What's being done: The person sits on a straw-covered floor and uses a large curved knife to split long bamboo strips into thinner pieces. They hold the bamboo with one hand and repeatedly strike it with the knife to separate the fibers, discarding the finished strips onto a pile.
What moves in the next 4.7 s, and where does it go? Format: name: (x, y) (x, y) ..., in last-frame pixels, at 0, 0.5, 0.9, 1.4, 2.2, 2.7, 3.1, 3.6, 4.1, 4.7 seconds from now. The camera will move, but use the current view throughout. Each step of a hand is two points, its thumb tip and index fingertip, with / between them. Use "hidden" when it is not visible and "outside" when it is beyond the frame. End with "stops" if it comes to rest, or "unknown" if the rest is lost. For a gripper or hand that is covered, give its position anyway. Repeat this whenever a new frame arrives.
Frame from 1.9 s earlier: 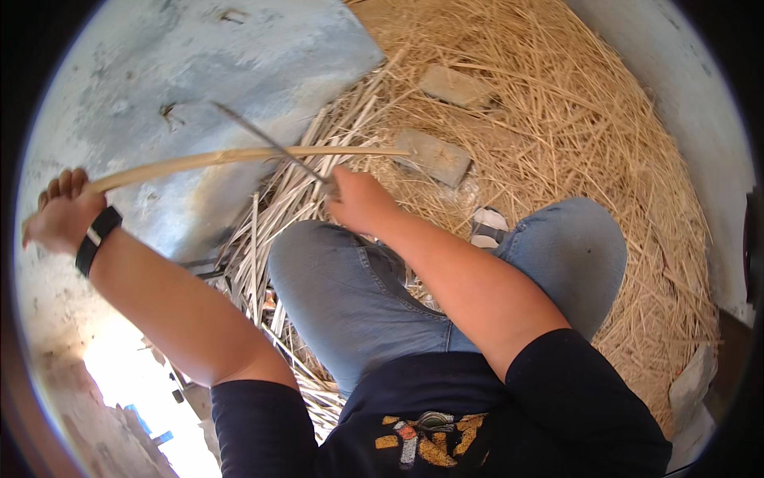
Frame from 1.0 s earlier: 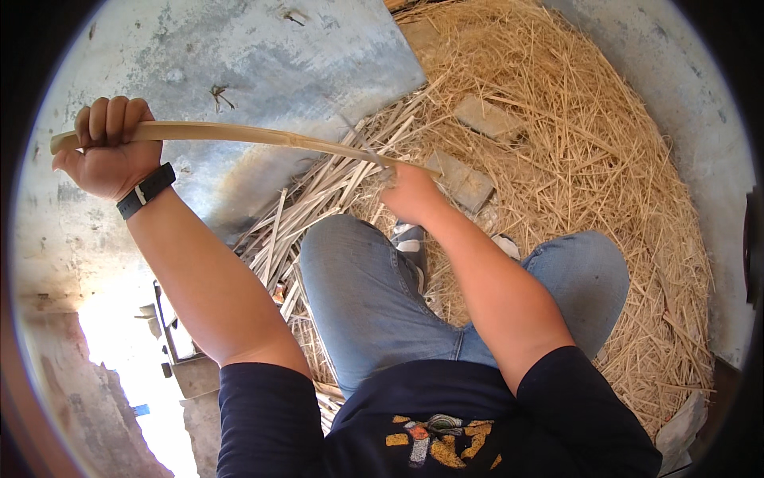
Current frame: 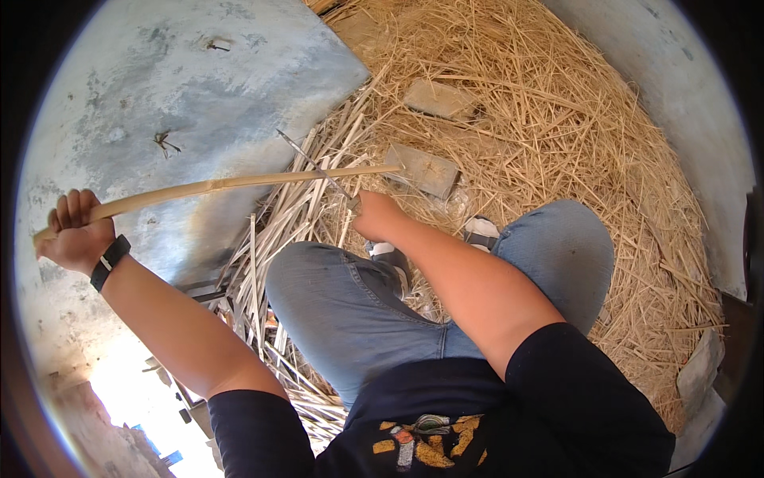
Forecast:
long pale bamboo strip: (211, 185) (209, 193) (215, 187) (219, 182) (218, 180) (214, 182) (212, 187) (211, 178) (220, 160) (213, 166)
large curved knife: (325, 174) (345, 202) (240, 185) (286, 165) (355, 162) (342, 173) (346, 174) (351, 172) (335, 149) (337, 154)
left hand: (32, 249)/(61, 224) (41, 260)/(66, 239) (39, 262)/(62, 240) unknown
right hand: (353, 217)/(354, 204) (360, 226)/(361, 216) (303, 234)/(305, 220) (328, 218)/(329, 207) (360, 208)/(362, 199) (352, 209)/(355, 195) (355, 209)/(357, 195) (357, 206)/(362, 195) (349, 201)/(354, 189) (352, 207)/(356, 199)

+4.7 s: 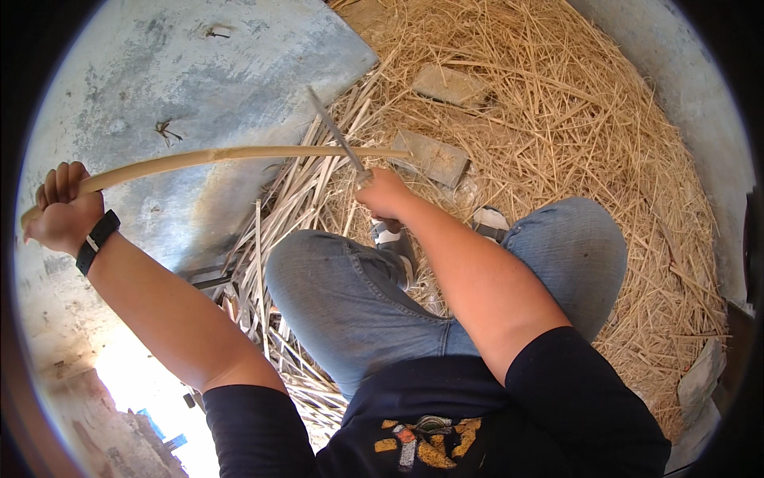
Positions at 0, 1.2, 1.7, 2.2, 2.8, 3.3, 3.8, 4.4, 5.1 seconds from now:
long pale bamboo strip: (215, 154) (214, 155) (213, 152) (219, 153) (216, 162) (212, 167) (183, 161) (182, 152) (284, 47)
large curved knife: (341, 141) (357, 143) (348, 174) (232, 153) (283, 145) (344, 145) (256, 48) (231, 60) outside
right hand: (357, 196)/(361, 187) (370, 196)/(378, 188) (356, 210)/(360, 198) (297, 207)/(295, 183) (320, 201)/(323, 181) (368, 194)/(374, 181) (285, 146)/(296, 120) (285, 143)/(288, 120) (319, 80)/(328, 66)

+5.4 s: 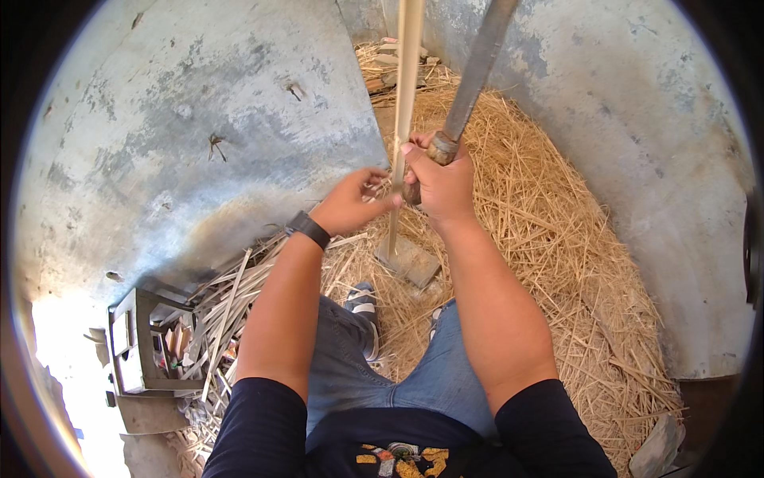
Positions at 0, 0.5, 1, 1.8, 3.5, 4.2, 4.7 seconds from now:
long pale bamboo strip: (400, 134) (456, 116) (316, 146) (291, 194) (299, 199) (290, 203) (306, 216)
large curved knife: (475, 74) (535, 104) (540, 91) (333, 139) (317, 183) (296, 221) (313, 194)
left hand: (395, 195)/(384, 178) (366, 175)/(366, 183) (261, 236)/(253, 242) (241, 288)/(232, 295) (226, 290)/(215, 292) (227, 289)/(217, 288) (235, 296)/(224, 296)
right hand: (408, 146)/(413, 142) (473, 123)/(483, 129) (486, 129)/(496, 141) (397, 204)/(407, 190) (401, 223)/(404, 207) (383, 240)/(383, 225) (390, 229)/(393, 214)

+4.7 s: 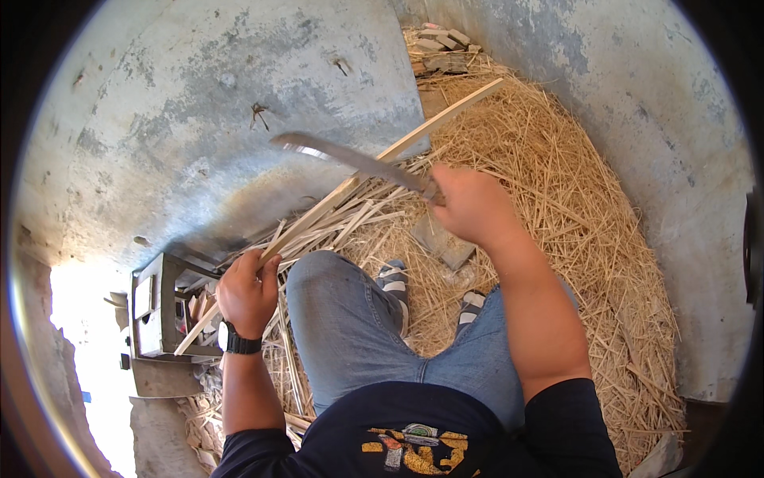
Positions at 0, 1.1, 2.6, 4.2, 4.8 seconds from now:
long pale bamboo strip: (352, 184) (351, 185) (357, 176) (358, 201) (358, 188)
large curved knife: (362, 163) (350, 168) (362, 147) (334, 214) (344, 185)
left hand: (272, 258)/(261, 257) (287, 260)/(273, 262) (291, 259)/(278, 263) (302, 259)/(287, 261) (292, 265)/(279, 269)
right hand: (436, 203)/(440, 188) (426, 206)/(431, 192) (431, 201)/(435, 185) (416, 223)/(413, 208) (428, 211)/(430, 194)

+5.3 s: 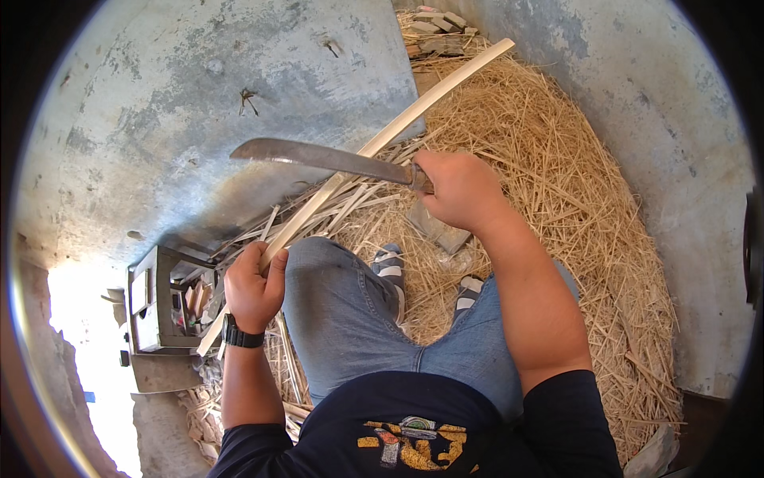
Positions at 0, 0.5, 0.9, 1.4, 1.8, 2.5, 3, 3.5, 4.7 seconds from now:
long pale bamboo strip: (350, 167) (351, 169) (349, 171) (330, 180) (336, 176) (331, 167) (333, 166) (335, 163) (329, 160)
large curved knife: (337, 160) (334, 165) (371, 114) (396, 91) (350, 157) (342, 174) (341, 175) (368, 130) (367, 143)
left hand: (283, 253)/(270, 257) (281, 253)/(268, 257) (275, 255)/(262, 261) (260, 261)/(251, 268) (268, 263)/(258, 266) (261, 252)/(247, 250) (262, 251)/(248, 251) (263, 252)/(248, 251) (257, 248)/(245, 251)
right hand: (426, 189)/(427, 173) (419, 190)/(423, 176) (432, 173)/(438, 160) (438, 160)/(448, 147) (424, 191)/(434, 176) (432, 198)/(432, 181) (430, 197)/(430, 181) (446, 172)/(452, 161) (449, 178)/(450, 164)

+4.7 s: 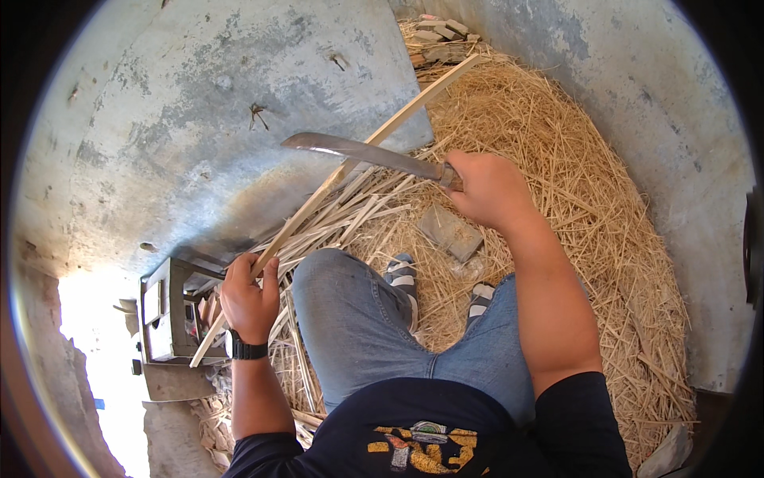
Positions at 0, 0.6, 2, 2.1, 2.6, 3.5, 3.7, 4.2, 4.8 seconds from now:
long pale bamboo strip: (340, 173) (343, 174) (337, 186) (318, 206) (337, 183) (344, 193) (346, 186) (354, 182) (359, 177)
large curved knife: (376, 155) (374, 155) (341, 193) (439, 126) (341, 191) (349, 174) (364, 142) (338, 190) (371, 140)
left hand: (272, 260)/(260, 263) (265, 265)/(261, 261) (269, 276)/(265, 286) (261, 275)/(256, 283) (270, 279)/(266, 290) (287, 263)/(271, 283) (286, 265)/(271, 279) (289, 263)/(276, 276) (309, 264)/(280, 284)
right hand: (457, 188)/(457, 173) (455, 188)/(456, 174) (419, 204)/(416, 192) (462, 165)/(463, 154) (421, 205)/(418, 191) (413, 205)/(415, 188) (430, 192)/(430, 174) (425, 207)/(422, 192) (432, 191)/(432, 174)

